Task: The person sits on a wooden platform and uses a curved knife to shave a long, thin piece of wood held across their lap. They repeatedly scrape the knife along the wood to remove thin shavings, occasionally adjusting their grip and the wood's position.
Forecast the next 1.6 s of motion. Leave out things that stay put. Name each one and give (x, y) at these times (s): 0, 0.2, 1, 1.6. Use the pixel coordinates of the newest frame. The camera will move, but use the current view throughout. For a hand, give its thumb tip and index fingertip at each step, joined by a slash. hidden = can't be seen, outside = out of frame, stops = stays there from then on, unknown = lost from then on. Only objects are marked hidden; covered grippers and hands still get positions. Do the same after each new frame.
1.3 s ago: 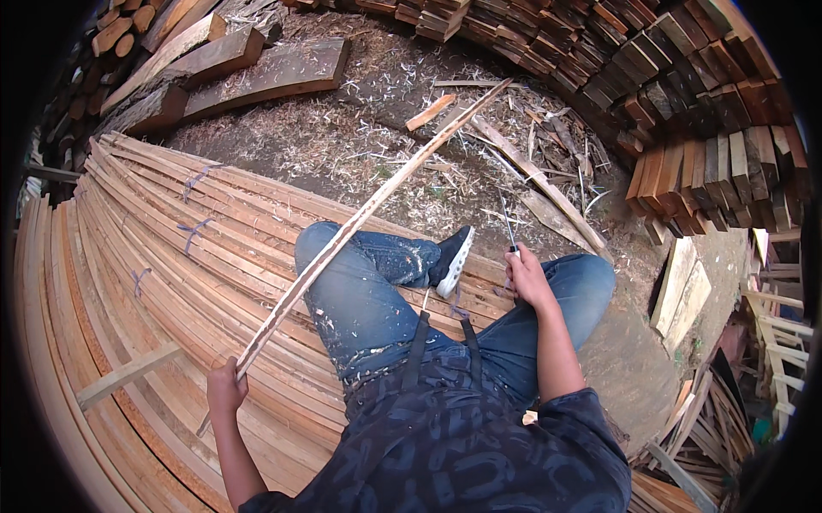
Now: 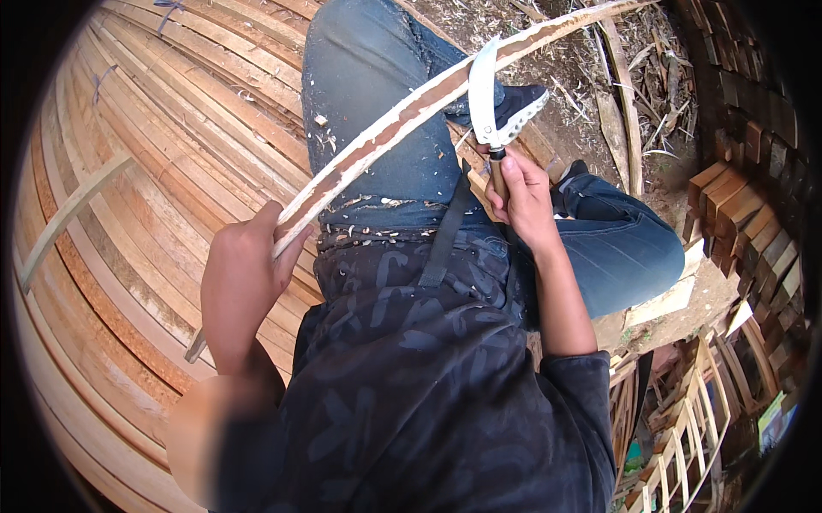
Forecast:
long thin wooden stick: (396, 122) (396, 121) (381, 114) (370, 123)
curved knife: (489, 131) (550, 106) (492, 107) (488, 111)
left hand: (304, 229)/(273, 238) (304, 227)/(273, 237) (302, 200)/(284, 197) (300, 195)/(281, 192)
right hand: (504, 155)/(478, 152) (545, 131)/(509, 120) (504, 123)/(477, 124) (516, 123)/(483, 127)

